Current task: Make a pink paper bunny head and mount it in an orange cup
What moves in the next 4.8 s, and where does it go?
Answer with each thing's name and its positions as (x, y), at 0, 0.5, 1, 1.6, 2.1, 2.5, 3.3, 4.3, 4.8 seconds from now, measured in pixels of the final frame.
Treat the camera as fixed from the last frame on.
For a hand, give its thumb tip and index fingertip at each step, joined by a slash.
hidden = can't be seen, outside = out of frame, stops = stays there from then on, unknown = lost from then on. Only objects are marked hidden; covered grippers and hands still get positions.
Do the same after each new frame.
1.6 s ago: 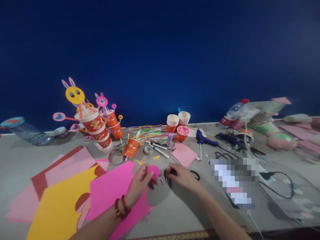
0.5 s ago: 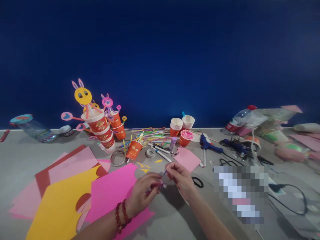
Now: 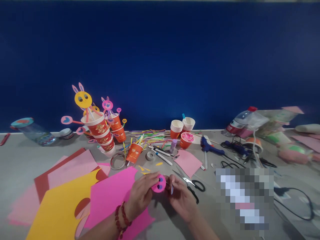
pink paper bunny head: (159, 184) (158, 182) (157, 184) (163, 192) (163, 191) (163, 192) (163, 190) (161, 187) (150, 174)
pink and blue paper ear: (172, 189) (169, 190) (171, 184) (164, 180) (164, 178) (164, 179) (162, 178) (159, 176) (147, 165)
left hand: (151, 188)/(160, 180) (153, 183)/(154, 178) (156, 179)/(151, 180) (163, 189)/(157, 189) (163, 187)/(158, 188) (163, 187)/(158, 188) (162, 186)/(157, 187) (160, 182)/(156, 186) (149, 171)/(147, 174)
right hand: (172, 183)/(174, 186) (169, 184)/(171, 185) (172, 178)/(174, 182) (163, 174)/(167, 178) (162, 175)/(167, 179) (162, 175)/(168, 179) (162, 178)/(164, 176) (163, 178)/(162, 169) (167, 188)/(163, 185)

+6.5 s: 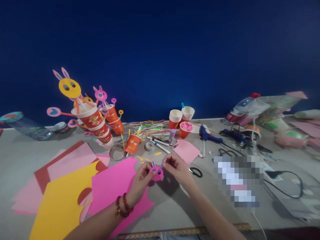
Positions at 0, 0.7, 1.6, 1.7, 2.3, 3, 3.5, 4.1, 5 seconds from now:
pink paper bunny head: (157, 174) (157, 174) (157, 174) (157, 174) (157, 175) (157, 173) (156, 172) (157, 170) (143, 185)
pink and blue paper ear: (153, 164) (154, 164) (154, 164) (154, 164) (154, 164) (154, 164) (152, 162) (154, 159) (142, 177)
left hand: (156, 170)/(151, 174) (156, 170)/(151, 174) (156, 170)/(151, 174) (156, 170)/(151, 174) (157, 171)/(153, 175) (156, 170)/(152, 174) (155, 168)/(152, 171) (154, 169)/(152, 169) (146, 174)/(151, 185)
right hand: (162, 163)/(163, 163) (162, 164)/(163, 164) (162, 165)/(163, 164) (162, 165)/(163, 164) (159, 168)/(161, 161) (159, 168)/(161, 167) (160, 168)/(161, 167) (160, 169)/(164, 173) (151, 177)/(152, 181)

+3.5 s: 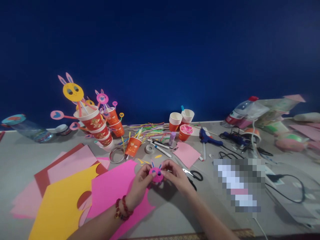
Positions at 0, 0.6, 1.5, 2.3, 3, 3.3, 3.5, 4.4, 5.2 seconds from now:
pink paper bunny head: (157, 175) (157, 172) (143, 188) (159, 173) (159, 172) (158, 170) (156, 169) (155, 172) (155, 172)
pink and blue paper ear: (153, 165) (154, 162) (142, 179) (160, 157) (164, 161) (162, 160) (160, 159) (160, 161) (160, 162)
pink and blue paper ear: (161, 166) (162, 163) hidden (155, 161) (155, 160) (154, 159) (152, 158) (153, 161) (152, 161)
blue hot glue gun: (208, 139) (208, 139) (208, 139) (207, 136) (212, 143) (215, 148) (217, 152) (177, 180) (177, 180)
left hand: (155, 171)/(152, 174) (154, 171)/(152, 172) (146, 176)/(151, 188) (156, 173)/(154, 174) (157, 171)/(154, 172) (156, 170)/(153, 173) (154, 169)/(151, 172) (153, 171)/(149, 176) (154, 171)/(149, 177)
right hand: (161, 171)/(161, 170) (160, 172)/(164, 176) (151, 180)/(152, 184) (206, 144)/(203, 139) unknown

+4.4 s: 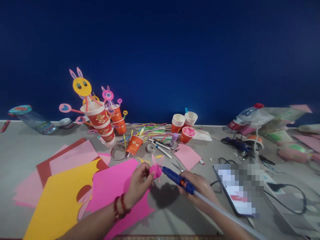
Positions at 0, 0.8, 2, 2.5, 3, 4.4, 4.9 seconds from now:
pink paper bunny head: (155, 171) (156, 171) (156, 172) (156, 173) (157, 172) (157, 171) (155, 184)
pink and blue paper ear: (161, 161) (161, 161) (162, 162) (162, 163) (162, 162) (161, 160) (154, 162)
pink and blue paper ear: (154, 160) (154, 160) (155, 160) (154, 161) (154, 160) (153, 160) (157, 169)
blue hot glue gun: (179, 181) (179, 181) (177, 181) (177, 181) (177, 182) (209, 142) (213, 145)
left hand: (154, 170)/(149, 175) (155, 170)/(150, 176) (155, 171)/(152, 176) (156, 172)/(152, 176) (155, 172)/(151, 176) (155, 170)/(150, 174) (155, 182)/(156, 184)
right hand: (179, 186)/(180, 184) (178, 186)/(181, 185) (178, 187)/(180, 185) (177, 186)/(180, 186) (176, 187)/(180, 187) (213, 146)/(210, 140) (166, 179)/(163, 174)

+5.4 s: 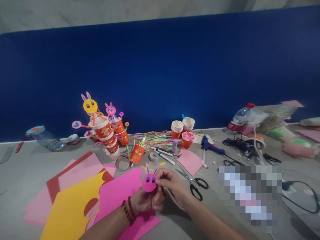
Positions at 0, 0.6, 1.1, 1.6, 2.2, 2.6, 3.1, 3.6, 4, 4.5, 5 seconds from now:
pink paper bunny head: (150, 183) (158, 176) (156, 173) (155, 172) (157, 167) (165, 157) (163, 160) (164, 160) (163, 169) (160, 168) (160, 169)
pink and blue paper ear: (148, 170) (155, 165) (152, 163) (150, 161) (154, 157) (163, 148) (160, 150) (162, 150) (161, 158) (157, 157) (158, 158)
pink and blue paper ear: (155, 171) (161, 166) (158, 162) (157, 160) (160, 157) (169, 149) (167, 151) (170, 152) (169, 159) (165, 157) (165, 159)
orange paper cup with straws: (138, 154) (138, 154) (138, 154) (138, 154) (138, 154) (138, 154) (137, 154) (137, 156) (155, 180) (156, 186) (151, 190)
left hand: (155, 185)/(155, 193) (156, 174)/(153, 178) (154, 172)/(152, 177) (153, 170)/(151, 174) (145, 165)/(147, 174) (124, 153)/(124, 156) (139, 153)/(132, 144) (139, 153)/(132, 143) (158, 178)/(151, 162) (151, 170)/(153, 168) (151, 167)/(152, 165)
right hand: (155, 182)/(158, 183) (162, 173)/(166, 175) (163, 168)/(165, 167) (170, 162)/(172, 177) (160, 170)/(165, 176) (168, 162)/(171, 167) (167, 165)/(170, 170) (169, 164)/(171, 170) (168, 174)/(169, 178) (165, 172)/(168, 177) (165, 173)/(167, 178)

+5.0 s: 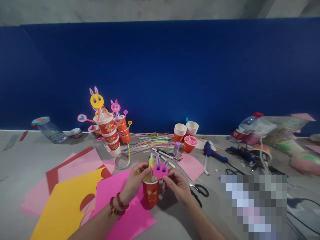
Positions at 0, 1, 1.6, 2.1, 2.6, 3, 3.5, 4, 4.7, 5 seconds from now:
pink paper bunny head: (161, 171) (163, 165) (169, 159) (165, 164) (159, 164) (157, 167) (165, 187) (160, 182) (167, 200) (168, 207)
pink and blue paper ear: (158, 159) (159, 154) (168, 149) (162, 153) (156, 153) (152, 157) (161, 175) (156, 172) (174, 213) (176, 226)
pink and blue paper ear: (166, 161) (167, 154) (176, 150) (170, 154) (164, 154) (160, 156) (169, 176) (163, 171) (181, 205) (184, 218)
orange paper cup with straws: (151, 191) (163, 200) (141, 171) (153, 183) stops
left hand: (152, 168)/(152, 166) (163, 175)/(164, 171) (141, 154)/(140, 150) (157, 164)/(156, 166) (155, 166)/(152, 170) (153, 171)/(149, 173) (160, 189)/(157, 193) (156, 185)/(154, 189) (154, 202)/(162, 205) (155, 203)/(160, 212)
right hand: (165, 176)/(167, 181) (167, 169)/(170, 173) (174, 163)/(175, 169) (168, 168)/(170, 173) (170, 167)/(170, 172) (202, 156)/(202, 170) (194, 173)/(199, 186) (177, 176)/(174, 177) (175, 171)/(174, 172) (176, 172)/(175, 172)

